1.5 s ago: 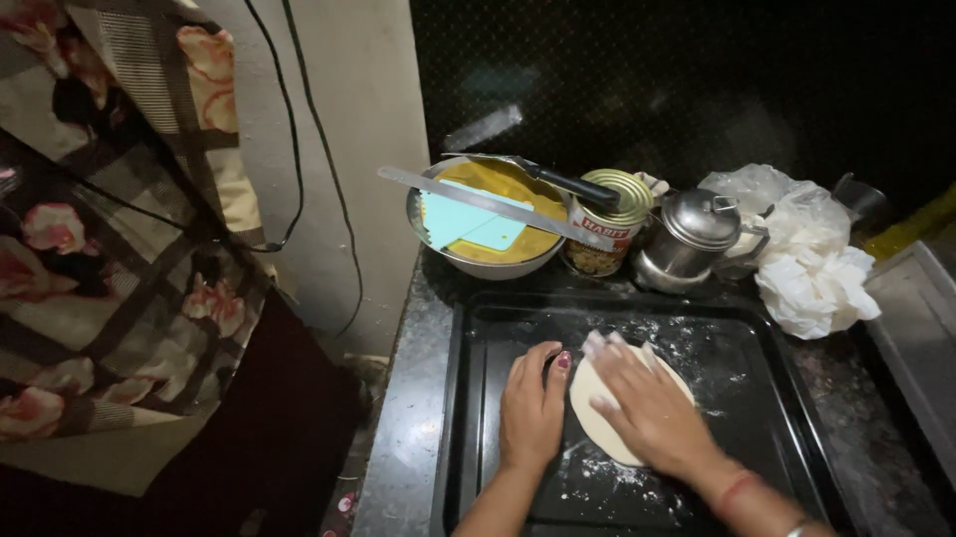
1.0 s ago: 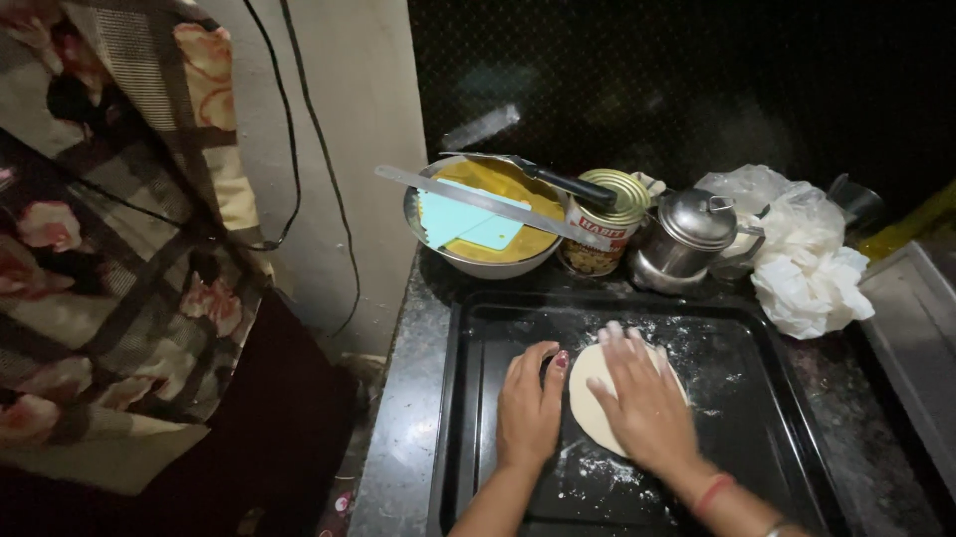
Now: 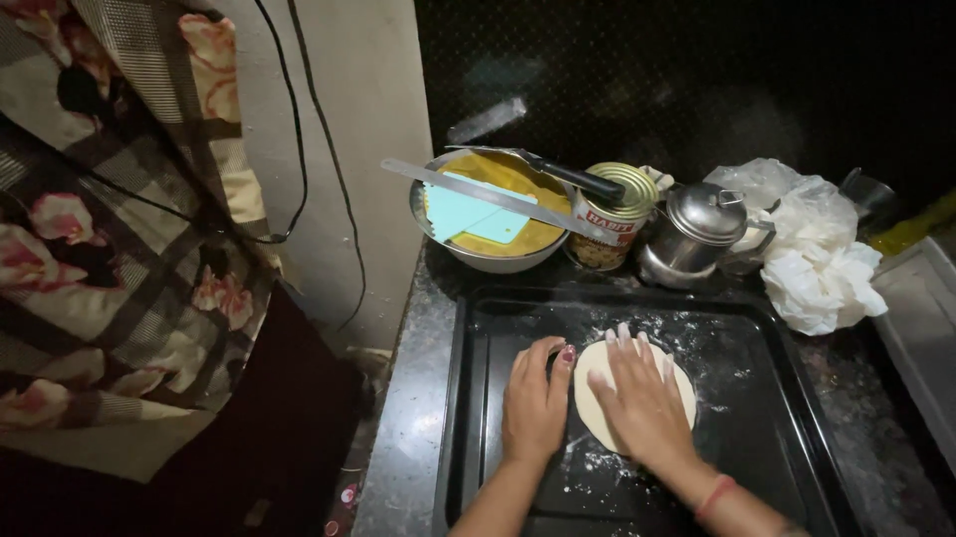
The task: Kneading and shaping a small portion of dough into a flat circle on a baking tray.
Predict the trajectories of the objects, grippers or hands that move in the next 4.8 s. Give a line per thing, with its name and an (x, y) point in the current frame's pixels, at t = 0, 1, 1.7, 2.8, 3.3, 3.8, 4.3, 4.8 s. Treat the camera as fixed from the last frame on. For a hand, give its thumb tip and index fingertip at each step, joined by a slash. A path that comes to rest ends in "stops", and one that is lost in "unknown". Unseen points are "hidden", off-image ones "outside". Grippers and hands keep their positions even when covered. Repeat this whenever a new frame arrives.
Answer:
right hand: (594, 381)/(617, 335) (598, 382)/(610, 330) (594, 427)/(585, 367) (591, 385)/(610, 337) (589, 396)/(609, 345) (600, 404)/(623, 355) (597, 391)/(614, 334) (593, 404)/(596, 339)

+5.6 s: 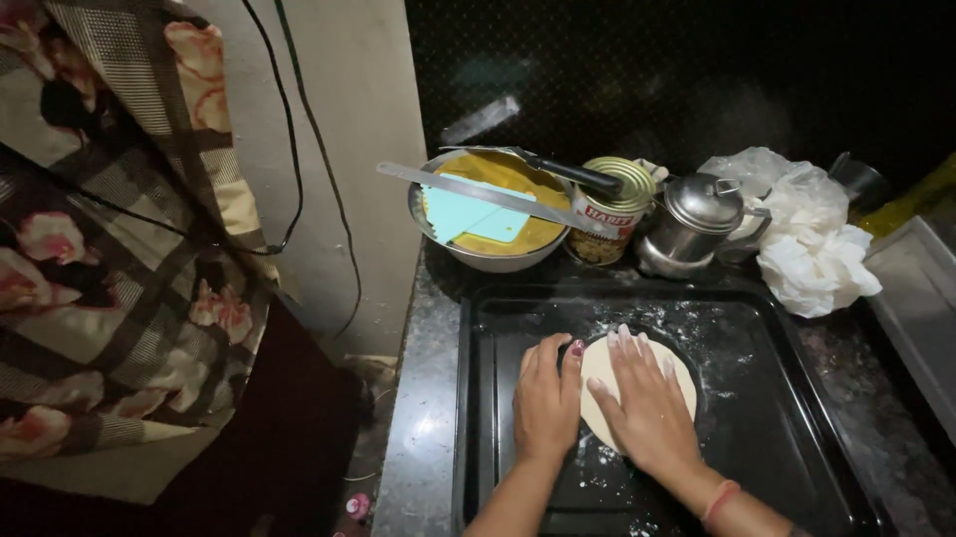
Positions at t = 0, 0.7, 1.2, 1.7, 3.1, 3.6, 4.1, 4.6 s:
left hand: (573, 350)/(565, 337) (573, 352)/(567, 341) (574, 352)/(568, 341) (571, 351)/(565, 338) (610, 357)/(593, 339) (695, 425)/(633, 353) (687, 401)/(625, 341) (698, 418)/(621, 363)
right hand: (594, 385)/(613, 334) (602, 415)/(593, 358) (615, 385)/(621, 333) (592, 395)/(599, 338) (622, 414)/(620, 355) (676, 403)/(664, 353) (672, 404)/(651, 353) (635, 343)/(640, 316)

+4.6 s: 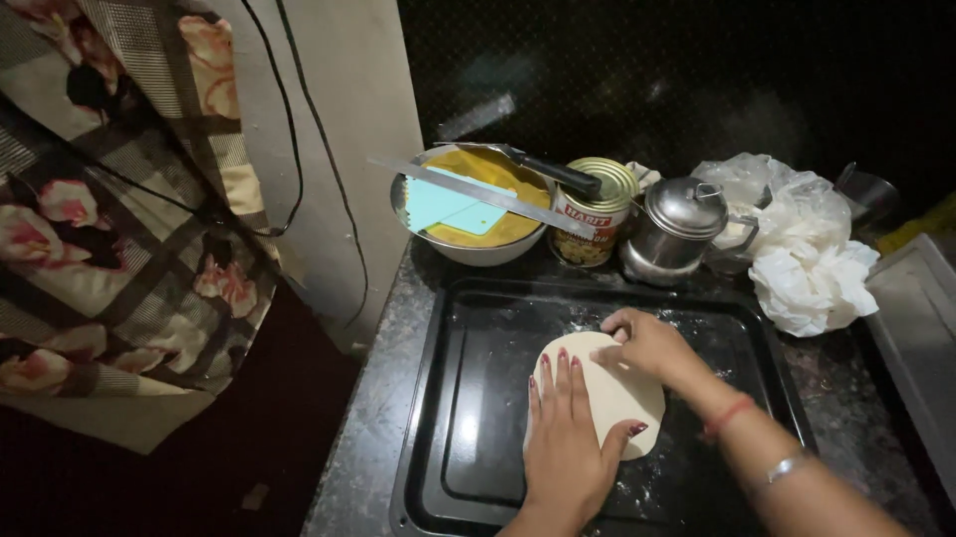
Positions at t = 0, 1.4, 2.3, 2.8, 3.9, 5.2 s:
left hand: (637, 425)/(567, 364) (495, 349)/(507, 324) (490, 351)/(508, 327) (492, 353)/(511, 328) (481, 343)/(513, 330) (507, 355)/(519, 330)
right hand: (597, 347)/(610, 320) (567, 392)/(562, 339) (553, 438)/(560, 360) (541, 458)/(547, 375) (628, 378)/(641, 348) (566, 392)/(574, 332)

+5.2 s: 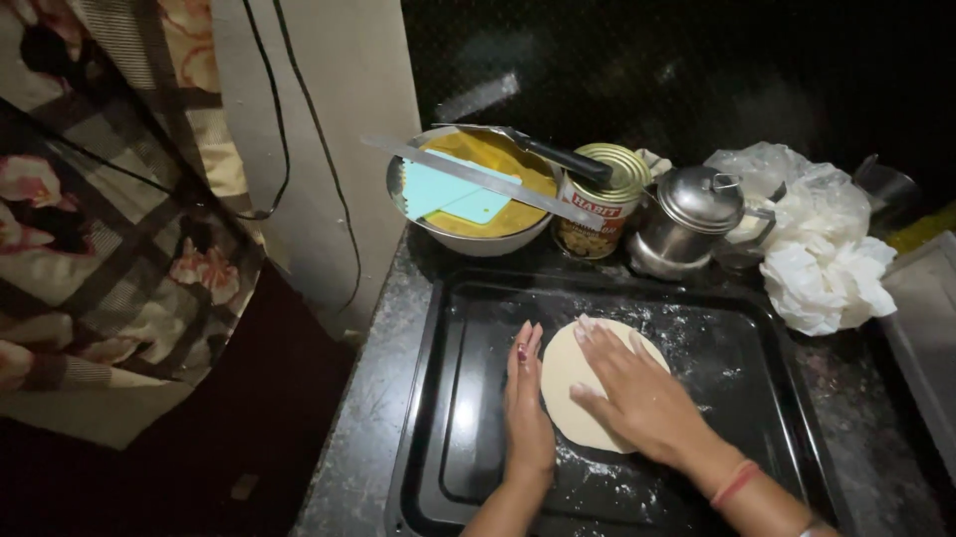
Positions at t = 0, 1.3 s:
left hand: (515, 350)/(526, 322) (486, 348)/(523, 324)
right hand: (576, 388)/(584, 325) (576, 495)/(573, 391)

